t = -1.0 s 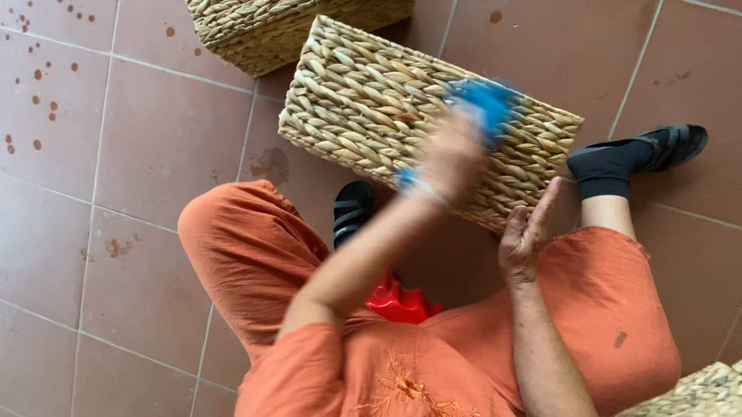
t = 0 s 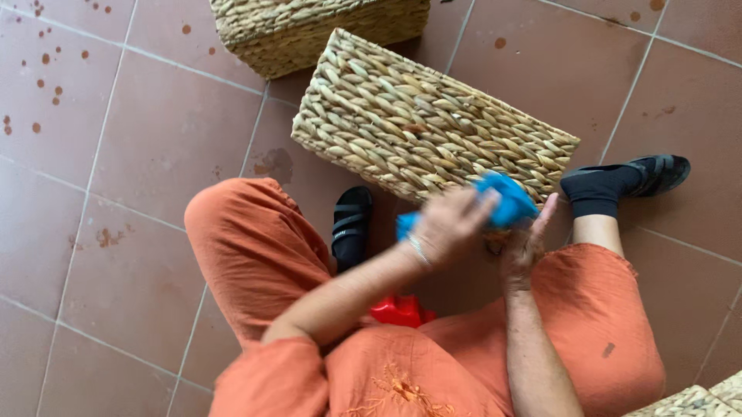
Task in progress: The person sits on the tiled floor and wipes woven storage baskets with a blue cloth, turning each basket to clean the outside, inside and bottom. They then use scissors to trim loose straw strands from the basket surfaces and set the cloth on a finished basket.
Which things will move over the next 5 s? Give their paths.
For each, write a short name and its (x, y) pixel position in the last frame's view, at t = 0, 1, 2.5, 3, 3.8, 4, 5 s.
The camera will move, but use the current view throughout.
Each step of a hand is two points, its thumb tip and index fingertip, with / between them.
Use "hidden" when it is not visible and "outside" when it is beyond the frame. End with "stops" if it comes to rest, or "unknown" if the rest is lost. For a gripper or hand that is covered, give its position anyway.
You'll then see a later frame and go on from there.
woven rectangular basket: (434, 130) (456, 186) (458, 174) (455, 172) (452, 170) (452, 176) (456, 183)
blue cloth: (499, 203) (332, 85) (363, 138) (526, 249) (551, 244) (428, 187) (349, 139)
left hand: (469, 216)/(487, 189) (313, 60)/(306, 44) (357, 159)/(367, 129) (476, 252)/(506, 236) (512, 264)/(539, 240) (385, 198)/(415, 176) (337, 164)/(339, 134)
right hand: (524, 218)/(557, 194) (574, 245)/(578, 225) (562, 215)/(536, 199) (580, 229)/(550, 195) (553, 228)/(547, 205) (570, 226)/(536, 198) (573, 225)/(539, 197)

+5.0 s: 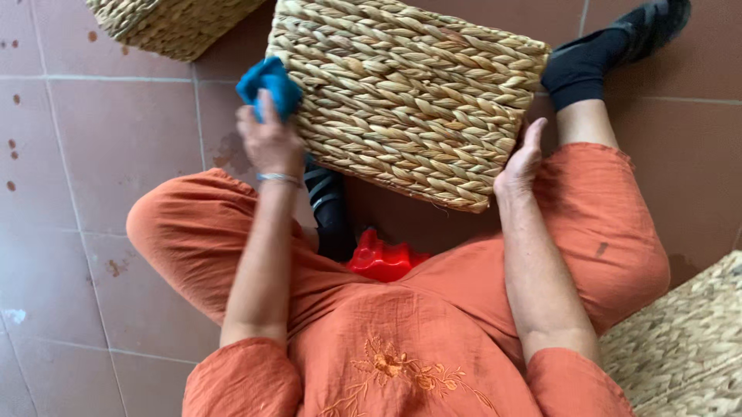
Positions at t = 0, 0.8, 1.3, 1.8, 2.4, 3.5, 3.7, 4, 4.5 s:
woven rectangular basket: (403, 98) (401, 104) (400, 104) (401, 104) (399, 105) (385, 107) stops
blue cloth: (269, 88) (312, 99) stops
black scissors: hidden hidden hidden hidden hidden hidden hidden (486, 135) (546, 109)
left hand: (287, 123)/(273, 89) (371, 163)/(376, 142) (428, 207)/(432, 202) (411, 200)/(408, 195) (416, 197)/(406, 202) (382, 201)/(377, 210) (369, 201)/(359, 210) (351, 203)/(344, 212) (366, 204)/(367, 212)
right hand: (554, 104)/(512, 85) (547, 105)/(508, 92) (543, 105)/(510, 96) (540, 105)/(513, 96) (536, 102)/(513, 94) (500, 137)/(508, 130) (487, 148)/(503, 140) (476, 158)/(499, 147) (524, 125)/(565, 102)

